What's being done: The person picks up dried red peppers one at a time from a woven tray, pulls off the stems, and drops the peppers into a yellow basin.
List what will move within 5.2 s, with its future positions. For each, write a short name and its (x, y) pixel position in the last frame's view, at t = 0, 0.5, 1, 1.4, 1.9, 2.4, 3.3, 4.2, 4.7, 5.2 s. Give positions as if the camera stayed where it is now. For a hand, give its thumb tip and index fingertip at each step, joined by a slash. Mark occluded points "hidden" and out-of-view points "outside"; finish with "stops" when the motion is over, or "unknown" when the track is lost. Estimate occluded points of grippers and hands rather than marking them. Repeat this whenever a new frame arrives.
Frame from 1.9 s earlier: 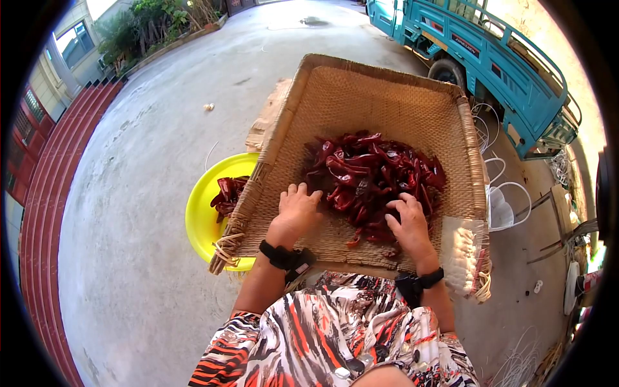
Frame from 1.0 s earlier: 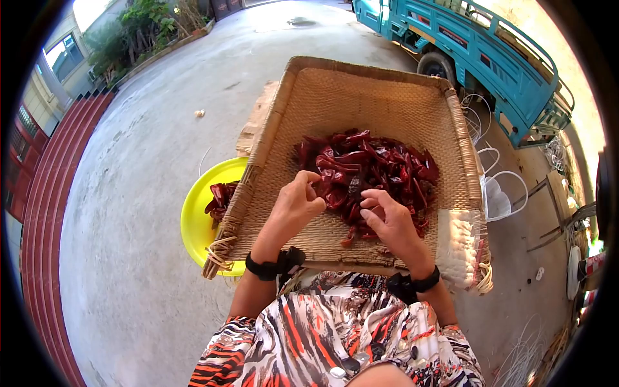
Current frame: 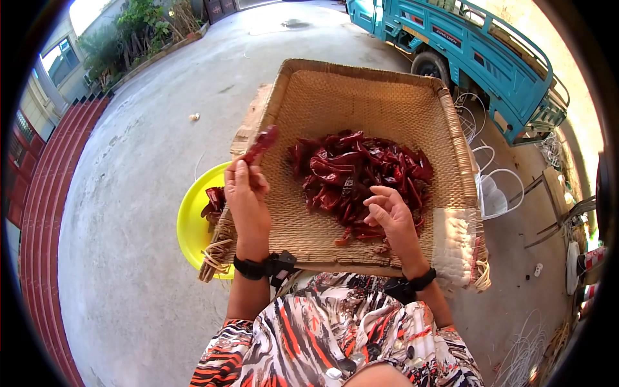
dried red pepper: hidden hidden (315, 173) (353, 182) (365, 206) (275, 139) hidden hidden hidden hidden
dried red pepper: hidden hidden hidden hidden hidden (375, 202) (364, 205) (267, 150) hidden hidden
left hand: (240, 163)/(246, 157) (292, 172)/(294, 165) (306, 181)/(301, 174) (337, 201)/(334, 201) (348, 223)/(344, 221) (259, 162)/(259, 163) (356, 210)/(357, 200) (252, 160)/(260, 162) (209, 172)/(207, 168) (342, 192)/(344, 187)
right hand: (373, 205)/(372, 189) (372, 207)/(368, 201) (364, 218)/(359, 213) (369, 209)/(362, 201) (383, 205)/(374, 206) (403, 195)/(398, 190) (374, 210)/(374, 198) (373, 205)/(373, 190) (356, 215)/(353, 194) (366, 203)/(364, 198)

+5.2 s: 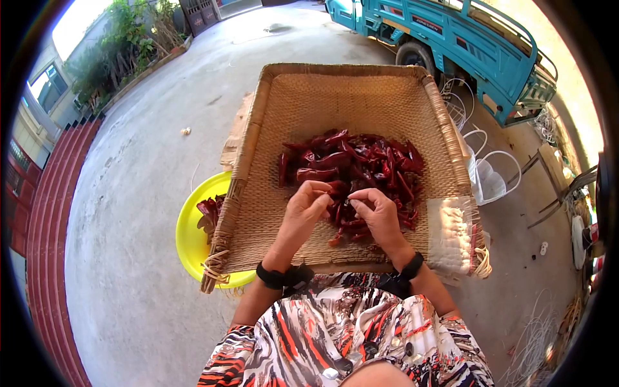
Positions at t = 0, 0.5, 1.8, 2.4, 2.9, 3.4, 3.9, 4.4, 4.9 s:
dried red pepper: hidden hidden hidden hidden hidden hidden (354, 197) (356, 202) (216, 166)
left hand: (328, 194)/(330, 189) (341, 201)/(342, 205) (202, 188)/(203, 184) (304, 157)/(295, 143) (323, 146)/(307, 138) (343, 184)/(340, 174) (349, 208)/(346, 200) (355, 215)/(351, 214) (222, 171)/(231, 165)
right hand: (355, 202)/(352, 197) (355, 206)/(350, 201) (352, 209)/(345, 205) (352, 210)/(345, 205) (352, 211)/(344, 206) (354, 210)/(347, 204) (366, 202)/(365, 189) (372, 193)/(366, 200) (381, 189)/(371, 187)

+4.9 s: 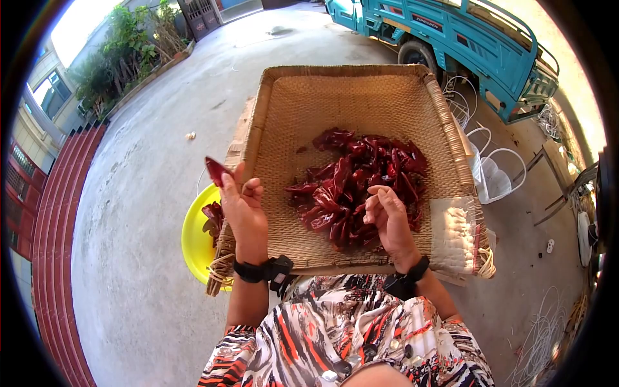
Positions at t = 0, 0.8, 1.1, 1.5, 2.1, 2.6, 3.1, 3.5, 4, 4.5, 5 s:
dried red pepper: (302, 189) (304, 188) (330, 205) (345, 212) (231, 165) hidden hidden hidden hidden hidden hidden
dried red pepper: hidden hidden hidden hidden hidden (324, 201) (343, 212) (295, 157) (227, 189) stops
dried red pepper: (341, 174) (341, 174) (341, 174) (341, 174) (341, 174) (341, 174) (341, 174) (341, 174) (341, 174) (341, 168) (356, 200)
left hand: (224, 176)/(233, 170) (302, 201)/(295, 189) (319, 213)/(316, 203) (334, 225)/(335, 214) (236, 171)/(242, 170) (315, 205)/(318, 191) (335, 213)/(335, 209) (275, 169)/(279, 166) (306, 180)/(310, 172) (333, 176)/(335, 176) (342, 203)/(346, 200)
right hand: (382, 191)/(372, 189) (374, 196)/(367, 194) (358, 207)/(354, 201) (355, 210)/(351, 209) (373, 200)/(359, 199) (368, 202)/(357, 201) (357, 209)/(352, 199) (369, 199)/(363, 192) (368, 200)/(360, 196) (376, 194)/(368, 191) (368, 200)/(359, 199)

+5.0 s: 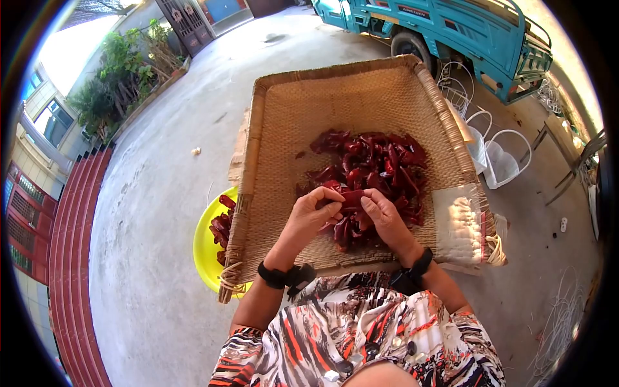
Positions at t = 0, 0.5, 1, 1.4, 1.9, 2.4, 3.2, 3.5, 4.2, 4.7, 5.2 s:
dried red pepper: (352, 199) (337, 190) hidden hidden hidden hidden hidden hidden hidden hidden hidden
dried red pepper: hidden hidden hidden (308, 196) (309, 191) (346, 208) (355, 198) (349, 214) (346, 231) stops
left hand: (339, 204)/(343, 201) (320, 196)/(321, 192) (239, 188)/(222, 178) (309, 205)/(304, 188) (314, 197)/(312, 189) (349, 212)/(349, 202) (334, 201)/(340, 198) (332, 201)/(334, 198) (343, 208)/(344, 206) (339, 209)/(345, 201) (352, 220)/(346, 196)
right hand: (364, 198)/(356, 198) (370, 194)/(359, 192) (369, 197)/(359, 194) (368, 198)/(358, 196) (368, 199)/(358, 195) (365, 200)/(356, 197) (376, 191)/(367, 188) (362, 201)/(356, 200) (353, 215)/(345, 215) (354, 215)/(350, 218) (354, 213)/(351, 216)

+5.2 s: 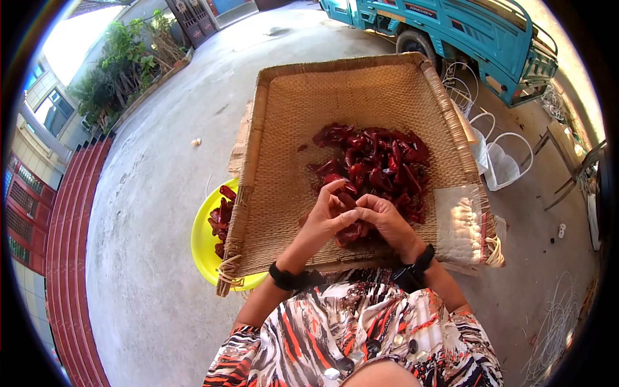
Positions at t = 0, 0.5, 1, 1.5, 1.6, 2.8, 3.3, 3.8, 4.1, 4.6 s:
dried red pepper: (350, 224) (345, 213) (247, 183) (208, 195) (207, 198) hidden hidden hidden hidden hidden
dried red pepper: hidden hidden hidden hidden hidden (309, 220) (329, 225) (332, 210) (214, 178) hidden
dried red pepper: hidden hidden hidden hidden hidden hidden hidden hidden (319, 220) (334, 214)
left hand: (355, 215)/(349, 191) (353, 222)/(351, 201) (259, 186)/(251, 174) (217, 196)/(205, 190) (216, 198)/(200, 191) (305, 223)/(301, 216) (322, 225)/(319, 218) (321, 202)/(319, 200) (213, 180)/(209, 176) (342, 223)/(335, 206)
right hand: (357, 208)/(354, 211) (361, 205)/(352, 203) (364, 202)/(353, 201) (363, 202)/(354, 200) (362, 201)/(353, 200) (364, 201)/(356, 199) (355, 212)/(348, 206) (348, 219)/(344, 215) stops

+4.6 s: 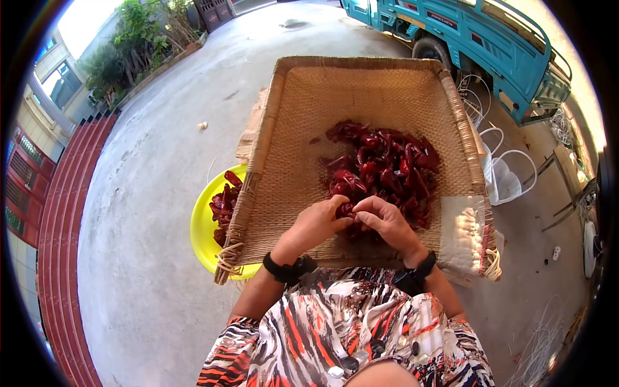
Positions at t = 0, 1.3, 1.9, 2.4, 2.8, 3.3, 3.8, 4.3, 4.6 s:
dried red pepper: (344, 210) (374, 198) (366, 186) (203, 176) hidden hidden hidden hidden hidden
dried red pepper: hidden hidden hidden (334, 211) (336, 206) (344, 204) (352, 201) (344, 185) (248, 158)
left hand: (351, 221)/(345, 202) (356, 213)/(357, 203) (352, 197)/(354, 200) (218, 171)/(224, 165) (339, 210)/(339, 197) (336, 213)/(333, 195) (349, 204)/(345, 194) (330, 184)/(329, 175) (248, 165)/(231, 159)
right hand: (361, 215)/(355, 211) (376, 199)/(370, 196) (378, 198)/(368, 201) (379, 196)/(370, 197) (378, 197)/(369, 198) (377, 198)/(370, 198) (370, 201)/(363, 199) stops

